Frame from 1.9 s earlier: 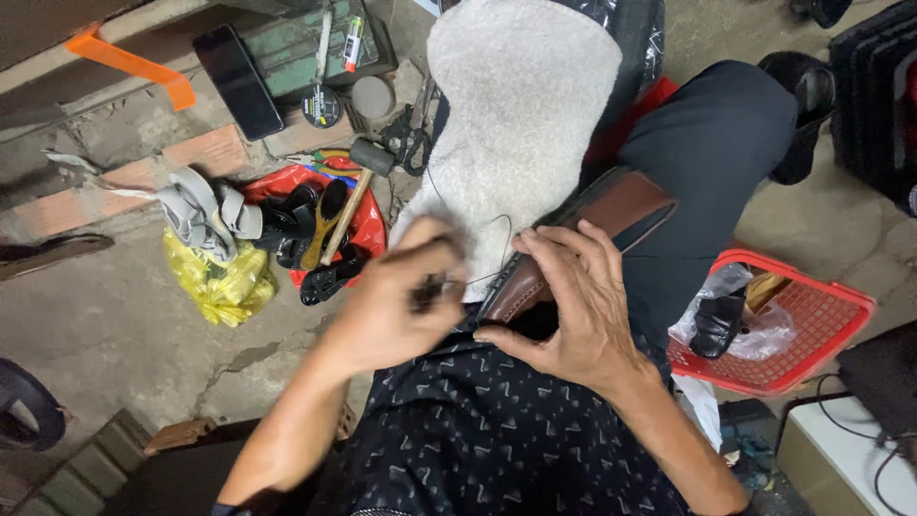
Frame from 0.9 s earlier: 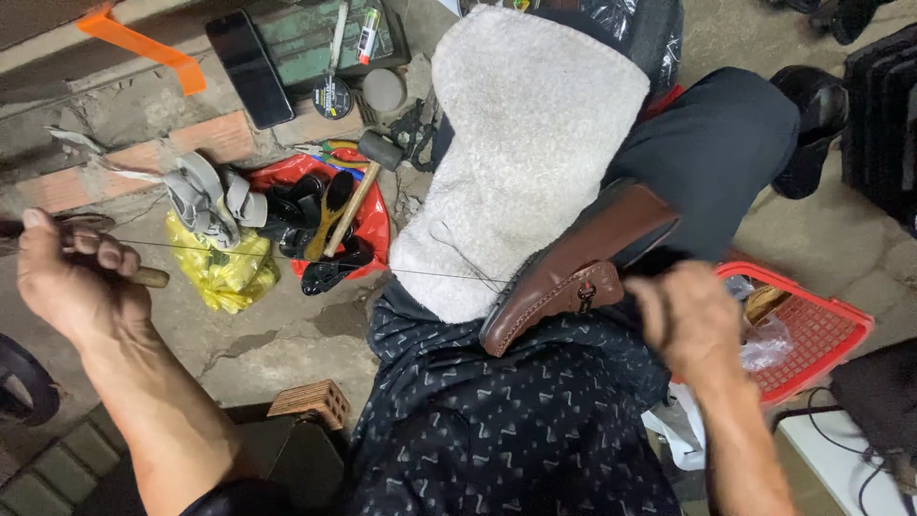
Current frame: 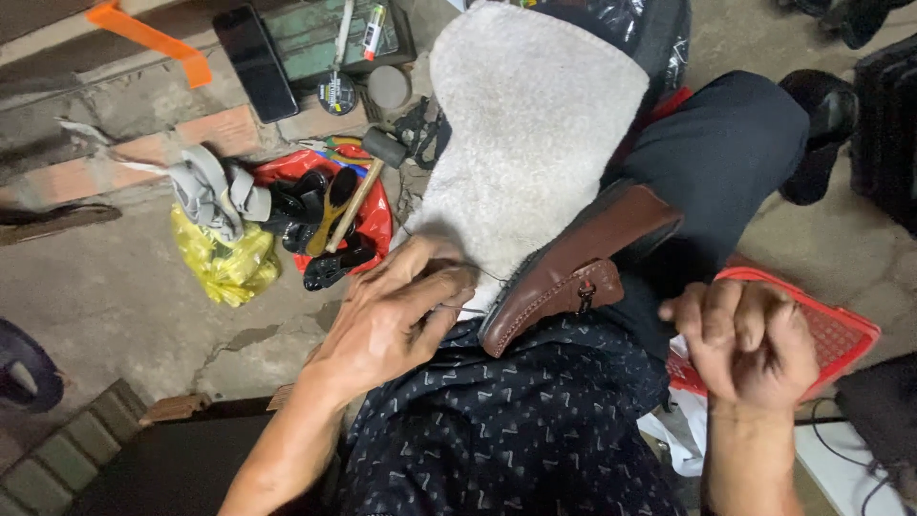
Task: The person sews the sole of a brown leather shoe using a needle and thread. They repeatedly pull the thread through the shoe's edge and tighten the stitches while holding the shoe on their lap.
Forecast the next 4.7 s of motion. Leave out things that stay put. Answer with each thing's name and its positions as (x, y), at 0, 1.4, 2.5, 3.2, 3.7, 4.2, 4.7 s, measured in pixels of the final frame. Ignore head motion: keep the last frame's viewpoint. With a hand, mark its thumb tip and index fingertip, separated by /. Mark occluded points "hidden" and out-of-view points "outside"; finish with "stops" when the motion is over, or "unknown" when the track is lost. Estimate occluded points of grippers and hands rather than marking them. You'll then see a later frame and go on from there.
brown leather loafer: (577, 265) (575, 265) (579, 254) (599, 249) (598, 252) (596, 239) (587, 235)
wooden-handled stitching awl: (441, 308) (454, 331) (444, 311) (473, 314) (453, 313) (482, 293) (502, 306)
black sewing thread: (484, 275) (416, 253) (412, 229) (438, 238) (487, 294) (638, 264) (409, 237)
left hand: (456, 299)/(471, 285) (463, 302)/(480, 308) (501, 292)/(497, 264) (524, 320)/(534, 273) (501, 309)/(508, 318) (527, 298)/(527, 256) (539, 308)/(533, 242)
right hand: (783, 308)/(746, 353) (607, 278)/(601, 282) (638, 232)/(618, 240) (586, 294)/(582, 270) (587, 289)/(571, 283) (694, 281)/(687, 254) (646, 283)/(662, 252)

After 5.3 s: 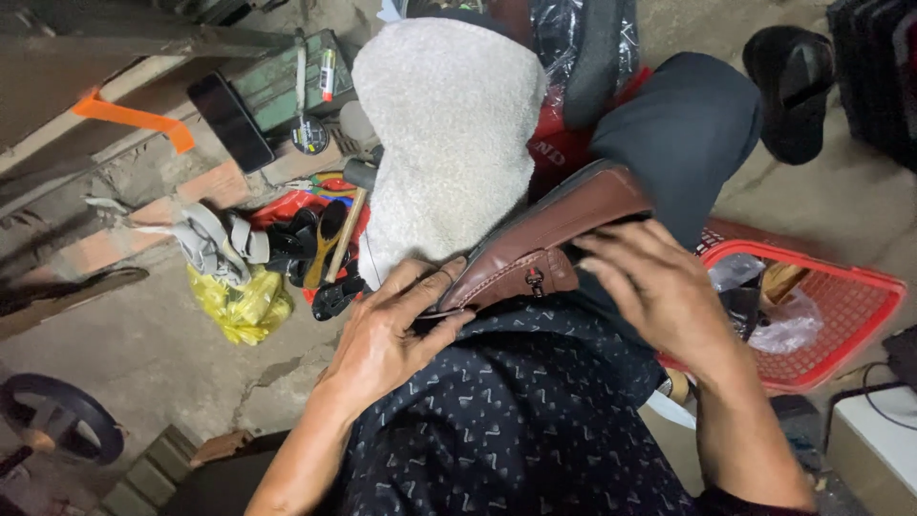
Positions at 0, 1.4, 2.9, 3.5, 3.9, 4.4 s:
brown leather loafer: (542, 236) (349, 487) (407, 253) (497, 238) (541, 216) (535, 226)
wooden-handled stitching awl: (427, 320) (365, 409) (329, 321) (340, 280) (378, 252) (414, 299)
left hand: (467, 319)/(460, 262) (418, 387)/(436, 350) (394, 315)/(389, 302) (369, 276)/(359, 268) (364, 303)/(364, 255) (381, 323)/(417, 297)
right hand: (586, 275)/(579, 241) (491, 357)/(488, 352) (573, 293)/(547, 282) (542, 269)/(531, 246) (540, 250)/(534, 251) (525, 265)/(526, 269)

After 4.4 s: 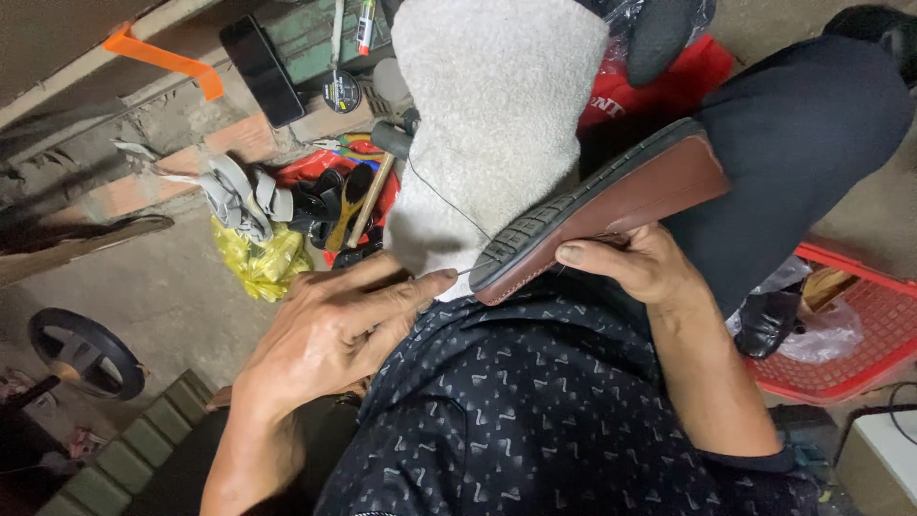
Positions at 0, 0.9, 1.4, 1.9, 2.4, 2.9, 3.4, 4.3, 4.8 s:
brown leather loafer: (602, 209) (580, 218) (622, 161) (625, 181) (688, 264) stops
wooden-handled stitching awl: (447, 277) (450, 297) (467, 282) (482, 268) (463, 259) (434, 244) stops
black sewing thread: (447, 201) (447, 201) (447, 201) (447, 201) (439, 206) (596, 252) (581, 225) (667, 228) (614, 236)
left hand: (409, 299)/(449, 275) (423, 298)/(477, 287) (451, 327)/(510, 281) (429, 305)/(506, 278) (434, 265)/(471, 267) (636, 278)/(647, 282) (597, 235)/(615, 213) (671, 252)/(670, 249) (647, 216)/(652, 220)
right hand: (561, 250)/(562, 254) (549, 271)/(530, 273) (554, 261)/(540, 274) (552, 270)/(532, 271) (791, 255)/(785, 232) (736, 289)/(695, 262) (636, 306)/(660, 265) (798, 271)/(823, 238) (755, 322)/(733, 310)

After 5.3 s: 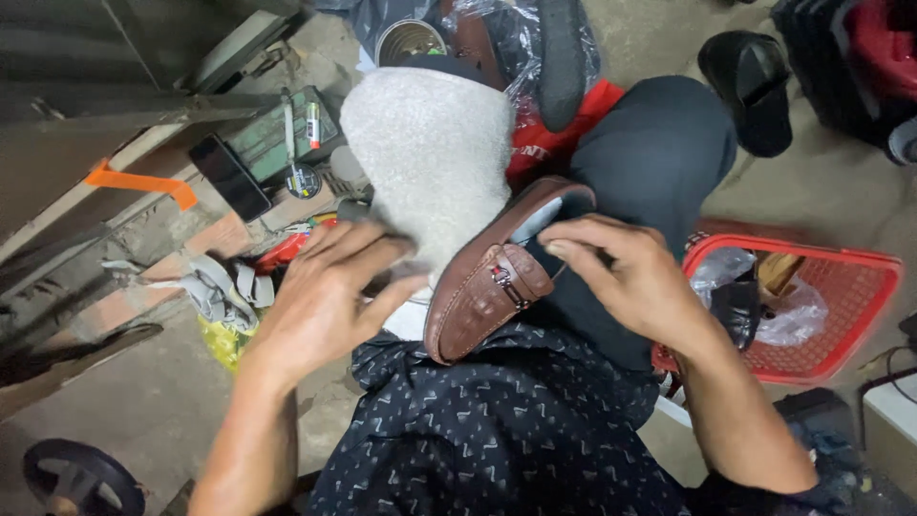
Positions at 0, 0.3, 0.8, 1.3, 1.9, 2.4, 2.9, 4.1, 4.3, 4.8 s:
brown leather loafer: (502, 269) (489, 275) (508, 282) (515, 285) (511, 281) (509, 286) (502, 283) (466, 287) (450, 274) (432, 287)
wooden-handled stitching awl: (357, 302) (357, 310) (362, 312) hidden hidden (399, 323) (286, 316) (304, 347) (277, 354) (275, 369)
black sewing thread: (556, 272) (388, 262) (416, 261) (412, 262) (402, 266) (396, 274) (383, 311) (362, 260) (354, 269) (363, 321)
left hand: (426, 292)/(418, 255) (385, 325)/(399, 304) (378, 323)/(404, 317) (361, 360)/(407, 336) (375, 357)/(414, 306) (412, 326)/(408, 343) (345, 338)/(295, 336) (369, 329)/(339, 346) (361, 347)/(348, 318) (380, 345)/(362, 294)
right hand: (559, 248)/(542, 238) (509, 289)/(496, 299) (514, 297)/(494, 294) (516, 315)/(503, 315) (500, 299)/(473, 280) (528, 306)/(509, 300) (523, 298)/(512, 282) (352, 314)/(349, 302) (356, 323)/(358, 309) (370, 344)/(373, 324)

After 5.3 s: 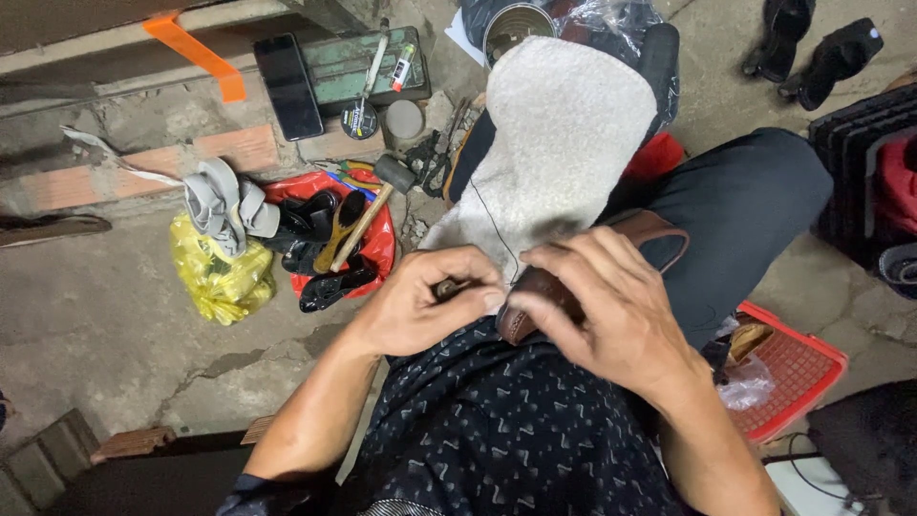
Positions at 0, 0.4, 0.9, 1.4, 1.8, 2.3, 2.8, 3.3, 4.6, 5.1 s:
brown leather loafer: (609, 258) (609, 265) (607, 271) (581, 280) (581, 273) (580, 239) (621, 247) (626, 243) (610, 246) (607, 256)
wooden-handled stitching awl: (447, 290) (264, 314) (278, 300) (292, 286) (481, 311) (453, 278) (502, 293) (479, 277) (500, 303) (208, 274)
black sewing thread: (504, 247) (494, 293) (501, 216) (483, 266) (492, 238) (744, 291) (532, 222) hidden (530, 246) (477, 275)
left hand: (499, 298)/(496, 303) (314, 304)/(319, 320) (269, 288)/(236, 354) (350, 284)/(348, 290) (531, 323)/(508, 322) (497, 284)/(495, 278) (534, 303)/(512, 313) (524, 281)/(514, 275) (507, 294)/(527, 275) (178, 223)/(190, 244)
right hand: (512, 305)/(530, 255) (501, 321)/(530, 279) (467, 341)/(516, 288) (619, 338)/(622, 303) (616, 324)/(619, 323) (833, 295)/(862, 282) (693, 298)/(715, 338) unknown

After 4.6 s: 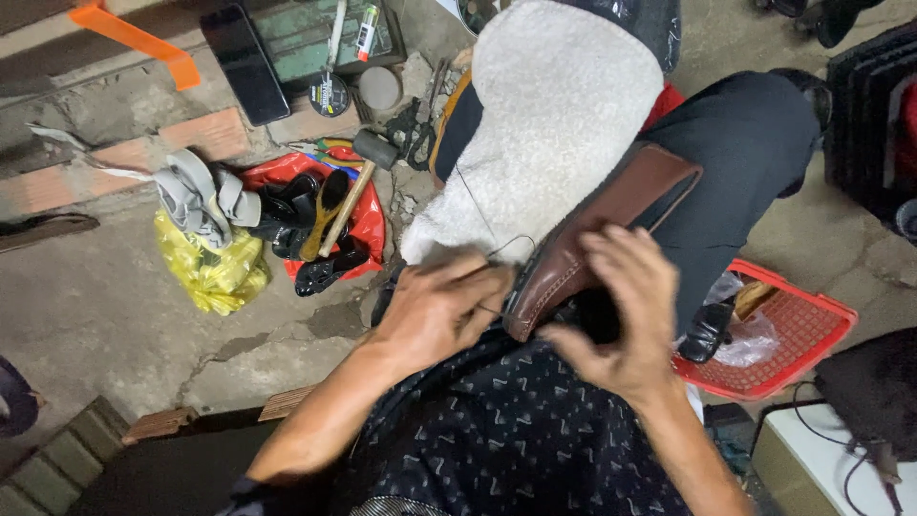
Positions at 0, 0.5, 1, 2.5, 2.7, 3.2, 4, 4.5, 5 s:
brown leather loafer: (595, 241) (596, 243) (596, 243) (575, 268) (578, 265) (577, 269) (577, 258) (585, 266) (585, 259)
wooden-handled stitching awl: (480, 307) (180, 293) (190, 257) (441, 329) (447, 332) (430, 337) hidden hidden hidden
black sewing thread: (509, 244) (456, 276) (459, 276) hidden hidden hidden hidden hidden hidden
black smartphone: (245, 64) (245, 64) (245, 64) (245, 64) (245, 64) (245, 64) (245, 64) (233, 61) (229, 47)
left hand: (488, 295)/(507, 276) (140, 244)/(156, 265) (210, 255)/(207, 253) (452, 316)/(483, 298) (462, 320)/(488, 302) (447, 322)/(471, 304) (453, 302)/(474, 281) (268, 98)/(217, 91) (258, 64)/(194, 48)
right hand: (544, 327)/(594, 255) (648, 290)/(648, 270) (825, 212)/(839, 211) (626, 268)/(657, 308) (668, 249)/(696, 299) (639, 282)/(626, 266) (617, 246)/(635, 263) (622, 256)/(647, 288) (615, 237)/(642, 269)

